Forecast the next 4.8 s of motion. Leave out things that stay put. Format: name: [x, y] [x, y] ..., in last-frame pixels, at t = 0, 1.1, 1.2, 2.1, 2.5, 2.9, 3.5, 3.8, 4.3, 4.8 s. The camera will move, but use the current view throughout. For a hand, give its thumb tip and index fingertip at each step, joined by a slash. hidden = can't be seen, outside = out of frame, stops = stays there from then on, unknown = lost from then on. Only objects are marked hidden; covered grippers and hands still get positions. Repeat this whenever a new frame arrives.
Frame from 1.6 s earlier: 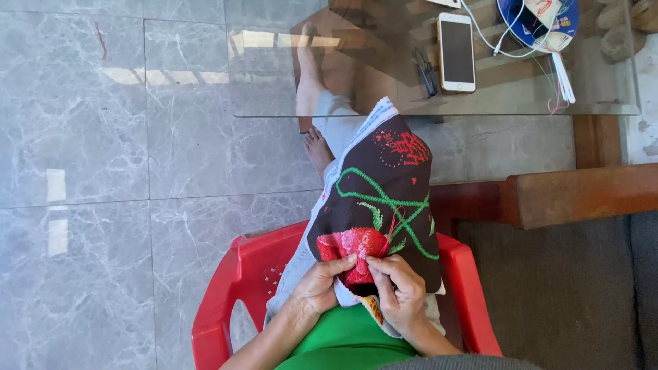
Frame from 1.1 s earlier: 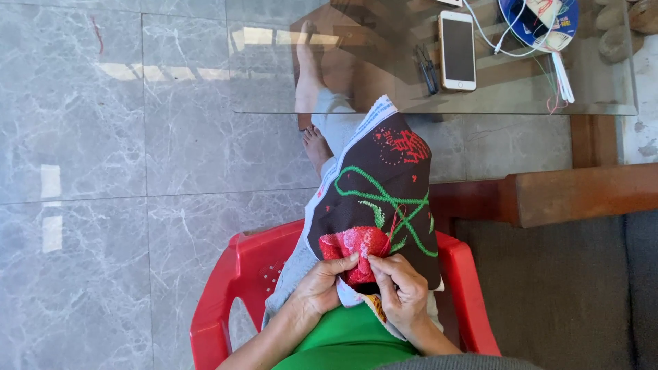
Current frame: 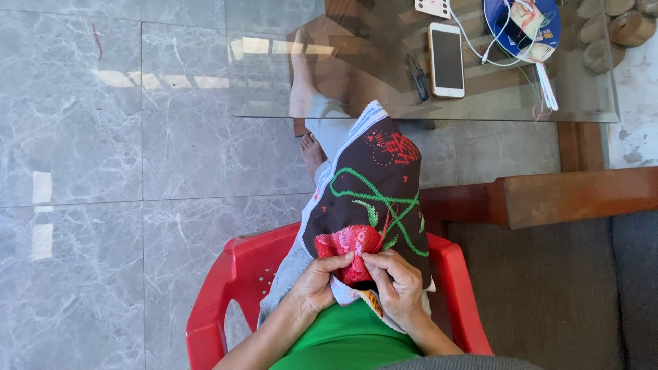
sewing needle with red thread: [360, 255] [361, 256] [361, 257] [363, 265] [357, 264] [371, 268] [400, 246] [368, 261] [387, 251] [391, 236]
left hand: [354, 256]/[359, 246] [352, 258]/[354, 239] [351, 259]/[354, 239] [363, 265]/[361, 243] [363, 263]/[359, 242] [350, 253]/[355, 235] [346, 249]/[350, 231] [344, 248]/[350, 232] [343, 244]/[347, 229] [355, 247]/[348, 233]
right hand: [367, 264]/[363, 255] [374, 258]/[363, 254] [372, 259]/[363, 258] [370, 265]/[365, 269] [364, 269]/[361, 270] [369, 284]/[372, 272] [412, 236]/[410, 234] [368, 271]/[370, 262] [399, 257]/[394, 261] [398, 235]/[395, 235]

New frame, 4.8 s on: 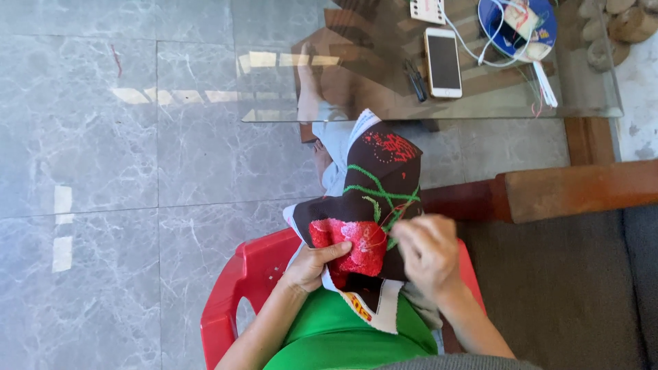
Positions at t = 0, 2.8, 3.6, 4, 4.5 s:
sewing needle with red thread: [391, 230] [423, 322] [376, 262] [362, 243] [360, 244]
right hand: [398, 229]/[395, 229] [439, 329]/[421, 339] [377, 292]/[354, 289] [372, 252]/[365, 241] [372, 248]/[364, 242]

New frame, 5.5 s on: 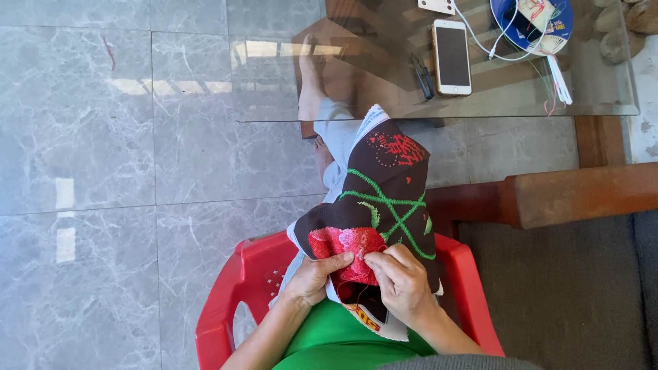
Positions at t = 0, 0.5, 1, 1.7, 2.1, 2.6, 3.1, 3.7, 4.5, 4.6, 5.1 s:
sewing needle with red thread: [363, 257] [361, 257] [363, 255] [362, 254] [361, 254] [349, 250] [335, 220] [353, 95] [379, 258] [369, 258] [367, 256]
left hand: [353, 255]/[353, 234] [354, 257]/[356, 236] [353, 255]/[354, 231] [355, 257]/[353, 231] [354, 257]/[354, 233] [358, 260]/[355, 241] [370, 270]/[363, 244] [365, 270]/[364, 245] [356, 257]/[355, 232] stops
right hand: [371, 262]/[366, 256] [368, 264]/[365, 257] [376, 263]/[366, 254] [377, 263]/[366, 251] [370, 258]/[364, 254] [360, 255]/[354, 251] [342, 219]/[343, 223] [412, 3]/[401, 5] [394, 263]/[384, 258] [384, 265]/[374, 256] [382, 260]/[372, 253]

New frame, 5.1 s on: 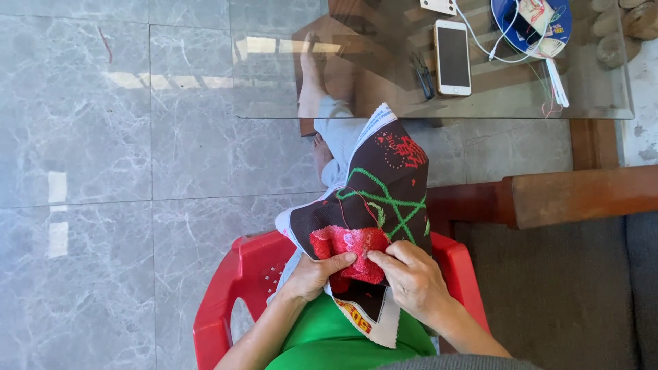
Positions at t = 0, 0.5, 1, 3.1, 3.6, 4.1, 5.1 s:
left hand: [354, 255]/[354, 231] [356, 257]/[356, 234] [356, 259]/[359, 236] [356, 237]/[348, 230] [362, 248]/[354, 233] [357, 256]/[354, 233] [355, 256]/[356, 237]

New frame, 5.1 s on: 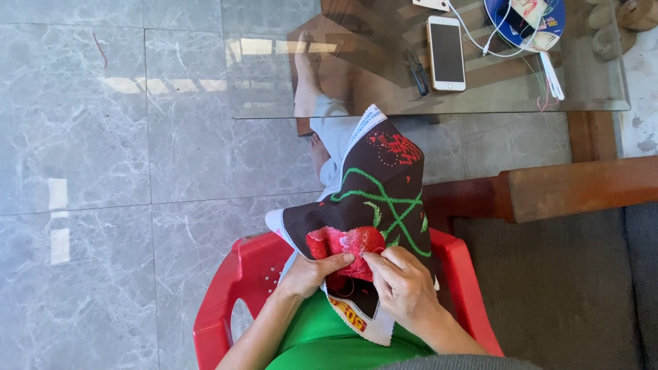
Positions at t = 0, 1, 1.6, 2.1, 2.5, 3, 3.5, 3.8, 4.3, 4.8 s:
sewing needle with red thread: [362, 254] [361, 256] [358, 261] [349, 247] [348, 239] [346, 236] [445, 149] [561, 113] [375, 238] [357, 245]
left hand: [353, 255]/[354, 236] [352, 252]/[353, 230] [353, 256]/[354, 236] [350, 251]/[347, 240] [352, 251]/[349, 233] [354, 252]/[344, 230] stops
right hand: [375, 261]/[365, 250] [369, 263]/[365, 254] [360, 263]/[363, 258] [355, 249]/[353, 245] [357, 248]/[350, 242] [348, 244]/[348, 245] [469, 138]/[467, 139] [576, 110]/[583, 113] [389, 241]/[381, 238] [368, 249]/[361, 241]

